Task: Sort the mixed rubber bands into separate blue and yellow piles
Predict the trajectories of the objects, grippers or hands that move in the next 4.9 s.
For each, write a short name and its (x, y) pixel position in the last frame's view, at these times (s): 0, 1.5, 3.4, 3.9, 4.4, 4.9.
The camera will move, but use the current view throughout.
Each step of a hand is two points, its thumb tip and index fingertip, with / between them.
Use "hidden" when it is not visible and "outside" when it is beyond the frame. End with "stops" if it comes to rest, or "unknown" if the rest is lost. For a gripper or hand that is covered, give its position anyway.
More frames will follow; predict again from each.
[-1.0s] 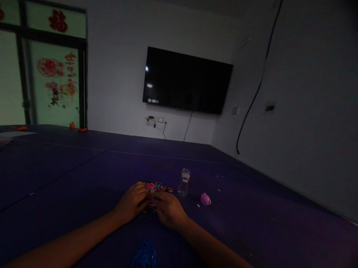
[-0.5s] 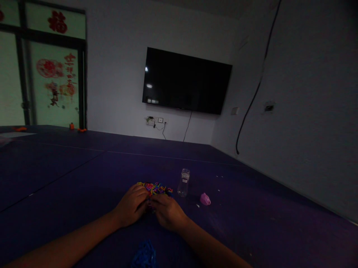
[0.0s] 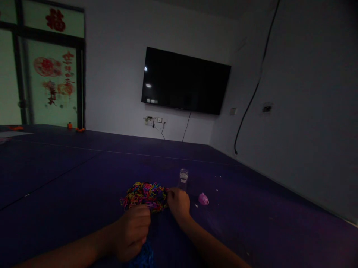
left hand: (147, 239)/(139, 248) (140, 198)/(146, 199) stops
right hand: (171, 192)/(166, 193) (169, 195)/(159, 192) (161, 198)/(153, 196) (156, 202)/(148, 196) (158, 199)/(150, 195) (159, 196)/(156, 200)

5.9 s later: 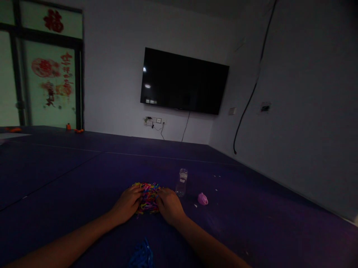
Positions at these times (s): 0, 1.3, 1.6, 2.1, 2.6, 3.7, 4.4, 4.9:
right hand: (158, 198)/(155, 201) (157, 197)/(155, 201) (158, 197)/(155, 200) (158, 197)/(155, 201) (155, 202)/(147, 200) (156, 201)/(149, 197) stops

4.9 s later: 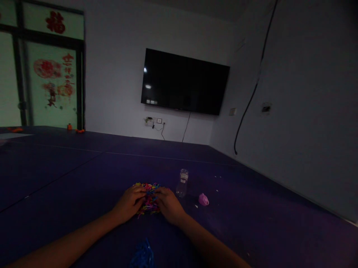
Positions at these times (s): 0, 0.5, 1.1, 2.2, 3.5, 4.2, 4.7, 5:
blue rubber band: hidden (151, 213) (148, 231) hidden hidden hidden hidden hidden
left hand: (143, 199)/(150, 199) (142, 215)/(145, 220) (148, 234)/(149, 234) (145, 207)/(156, 202) unknown
right hand: (157, 200)/(150, 199) (158, 213)/(157, 219) (157, 227)/(154, 233) (161, 201)/(153, 200) (158, 206)/(152, 204) stops

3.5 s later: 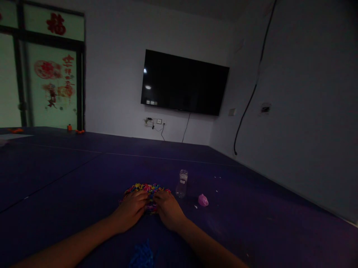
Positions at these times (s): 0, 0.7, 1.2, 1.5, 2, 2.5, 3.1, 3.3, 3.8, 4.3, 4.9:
blue rubber band: hidden hidden hidden hidden hidden hidden hidden (154, 197) (150, 234) (142, 241) hidden
right hand: (158, 207)/(151, 204) (158, 208)/(152, 206) (157, 208)/(151, 207) (157, 208)/(150, 206) (158, 202)/(151, 198) (157, 204)/(149, 200) (158, 203)/(149, 201) (158, 203)/(150, 203) (151, 235)/(151, 241) (145, 244)/(146, 247) (161, 199)/(156, 194)

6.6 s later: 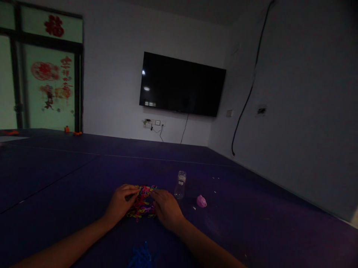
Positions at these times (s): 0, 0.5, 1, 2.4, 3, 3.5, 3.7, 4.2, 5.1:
left hand: (136, 194)/(141, 194) (141, 201)/(149, 201) (139, 197)/(144, 198) (140, 201)/(145, 201) (140, 200)/(145, 199) (142, 201)/(146, 202) (143, 202)/(147, 201) (130, 188)/(134, 184) (133, 194)/(140, 195)
right hand: (155, 204)/(148, 196) (150, 212)/(142, 205) (151, 212)/(143, 203) (150, 212)/(142, 205) (151, 211)/(145, 203) (150, 212)/(143, 197) (151, 211)/(144, 196) (153, 206)/(147, 196) (153, 206)/(147, 201)

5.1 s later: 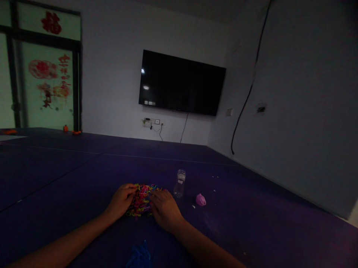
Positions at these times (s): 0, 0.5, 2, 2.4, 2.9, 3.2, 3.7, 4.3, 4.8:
left hand: (133, 193)/(140, 193) (133, 193)/(139, 195) (140, 202)/(150, 199) (140, 202)/(150, 198) (140, 202)/(150, 197) (140, 201)/(149, 198) (140, 200)/(149, 198) (142, 200)/(147, 199) (143, 199)/(145, 199)

